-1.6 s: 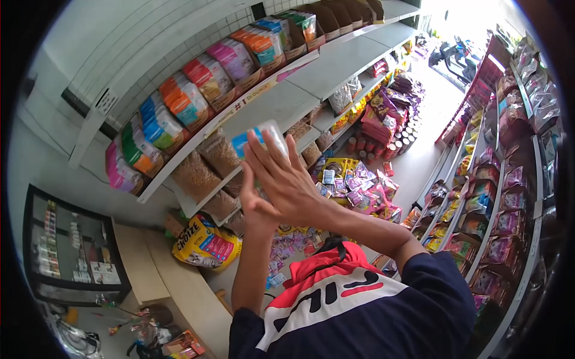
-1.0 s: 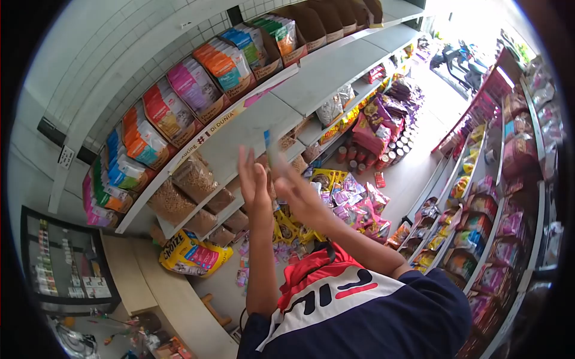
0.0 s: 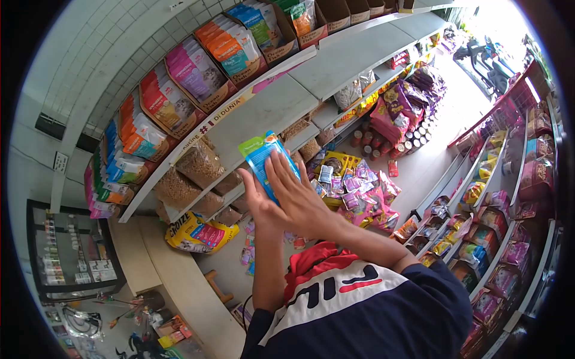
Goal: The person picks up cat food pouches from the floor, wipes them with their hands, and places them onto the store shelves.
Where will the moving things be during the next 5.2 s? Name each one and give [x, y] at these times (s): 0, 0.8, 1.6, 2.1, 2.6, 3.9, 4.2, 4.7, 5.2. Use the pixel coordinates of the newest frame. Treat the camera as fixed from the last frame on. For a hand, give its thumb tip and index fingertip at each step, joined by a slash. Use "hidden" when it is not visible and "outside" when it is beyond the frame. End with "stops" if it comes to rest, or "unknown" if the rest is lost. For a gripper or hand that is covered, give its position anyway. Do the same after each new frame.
blue and green cat food pouch: [268, 163] [280, 138] [259, 23] hidden hidden hidden hidden hidden hidden
blue and green cat food pouch: hidden hidden hidden hidden hidden [284, 185] [284, 185] [281, 189] [319, 200]
left hand: [239, 170]/[273, 150] [281, 142]/[270, 117] [252, 76]/[243, 61] [253, 76]/[244, 62] [260, 80]/[249, 62] [308, 198]/[308, 198] [296, 196]/[295, 199] [279, 191]/[279, 194] [308, 206]/[303, 203]
right hand: [263, 202]/[271, 158] [299, 117]/[296, 107] [263, 29]/[269, 28] [268, 39]/[269, 35] [281, 48]/[278, 41] [350, 175]/[349, 177] [347, 179]/[346, 180] [343, 192]/[340, 196] [327, 202]/[333, 197]

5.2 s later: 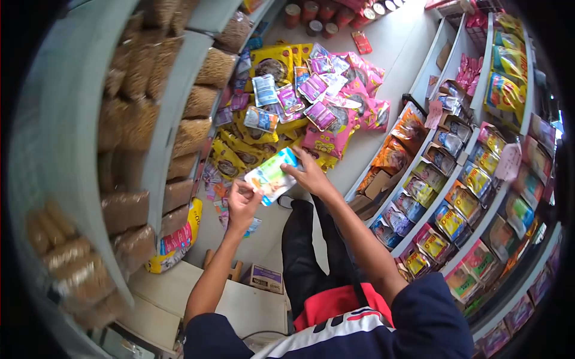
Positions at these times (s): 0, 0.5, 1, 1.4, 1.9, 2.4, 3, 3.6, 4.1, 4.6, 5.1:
blue and green cat food pouch: [272, 176] outside outside outside outside outside hidden hidden hidden hidden hidden
left hand: [259, 191]/[248, 187] [248, 356]/[235, 347] outside outside outside outside unknown
right hand: [289, 161]/[295, 144] [283, 356]/[278, 338] outside outside outside outside unknown

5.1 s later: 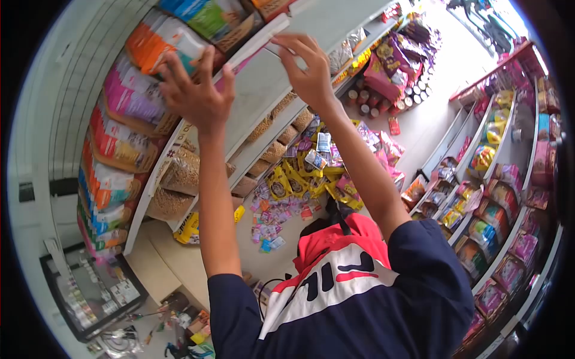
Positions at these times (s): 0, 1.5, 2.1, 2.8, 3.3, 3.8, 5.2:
blue and green cat food pouch: hidden [321, 112] [331, 151] [320, 228] [290, 274] [267, 292] [271, 290]
left hand: [226, 65]/[211, 45] [322, 140]/[323, 139] [330, 149]/[334, 153] [307, 242]/[311, 230] [276, 286]/[279, 278] [260, 298]/[256, 296] [262, 303]/[261, 288]
right hand: [286, 52]/[279, 41] [329, 114]/[329, 111] [331, 166]/[331, 162] [337, 213]/[330, 214] [306, 269]/[306, 258] [268, 296]/[256, 286] [263, 298]/[262, 284]

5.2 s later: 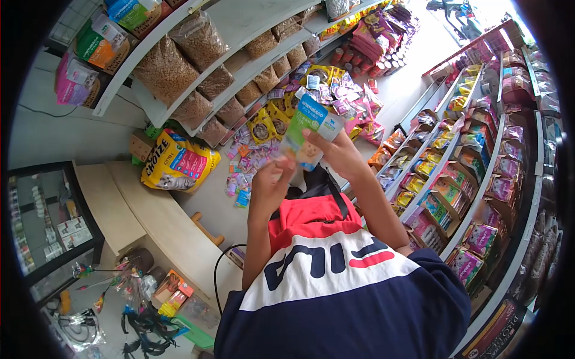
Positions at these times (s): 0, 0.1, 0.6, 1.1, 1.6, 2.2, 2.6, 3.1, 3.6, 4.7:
blue and green cat food pouch: [310, 133] [314, 129] [270, 136] [270, 150] [274, 169] [321, 136] [349, 101] [370, 25] outside outside
left hand: [292, 165]/[284, 154] [291, 160]/[276, 143] [247, 136]/[281, 117] [255, 148]/[269, 130] [252, 154]/[256, 132] [336, 150]/[320, 111] [346, 114]/[338, 99] [351, 36]/[347, 26] outside outside
right hand: [309, 128]/[300, 121] [310, 124]/[301, 117] [268, 178]/[272, 130] [267, 175]/[272, 126] [270, 128]/[281, 96] [333, 115]/[325, 134] [366, 84]/[361, 89] [397, 15]/[391, 21] unknown

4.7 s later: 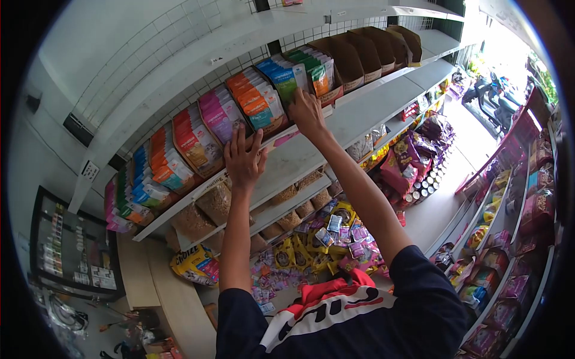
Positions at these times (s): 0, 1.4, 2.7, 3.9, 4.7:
blue and green cat food pouch: [251, 309] [251, 309] [247, 306] [231, 297] [292, 204]
left hand: [264, 147]/[260, 129] [197, 297]/[197, 294] [246, 312]/[247, 313] [236, 293]/[243, 295] [287, 243]/[285, 225]
right hand: [293, 102]/[295, 97] [252, 239]/[246, 236] [249, 303]/[250, 303] [236, 299]/[232, 294] [308, 178]/[309, 181]

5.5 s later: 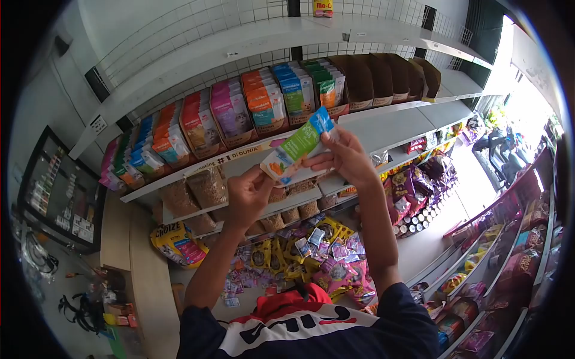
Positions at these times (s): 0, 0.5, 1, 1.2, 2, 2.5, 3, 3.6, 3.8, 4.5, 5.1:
blue and green cat food pouch: [299, 148] [300, 89] [295, 97] [298, 96] [301, 98] [300, 97] hidden hidden hidden hidden hidden
blue and green cat food pouch: [216, 290] [216, 290] [216, 290] [216, 290] [216, 290] [216, 290] [216, 290] [216, 290] [216, 290] [206, 291] [188, 288]
left hand: [275, 173]/[277, 159] [273, 144]/[270, 118] unknown
right hand: [327, 131]/[319, 133] [305, 77]/[314, 70] [302, 91]/[307, 85] [299, 106]/[306, 106] [295, 112]/[302, 109] [311, 147]/[313, 145] [217, 234]/[220, 233] [222, 292]/[224, 293] [228, 300]/[229, 302] [222, 301]/[225, 304] [198, 285]/[197, 289]

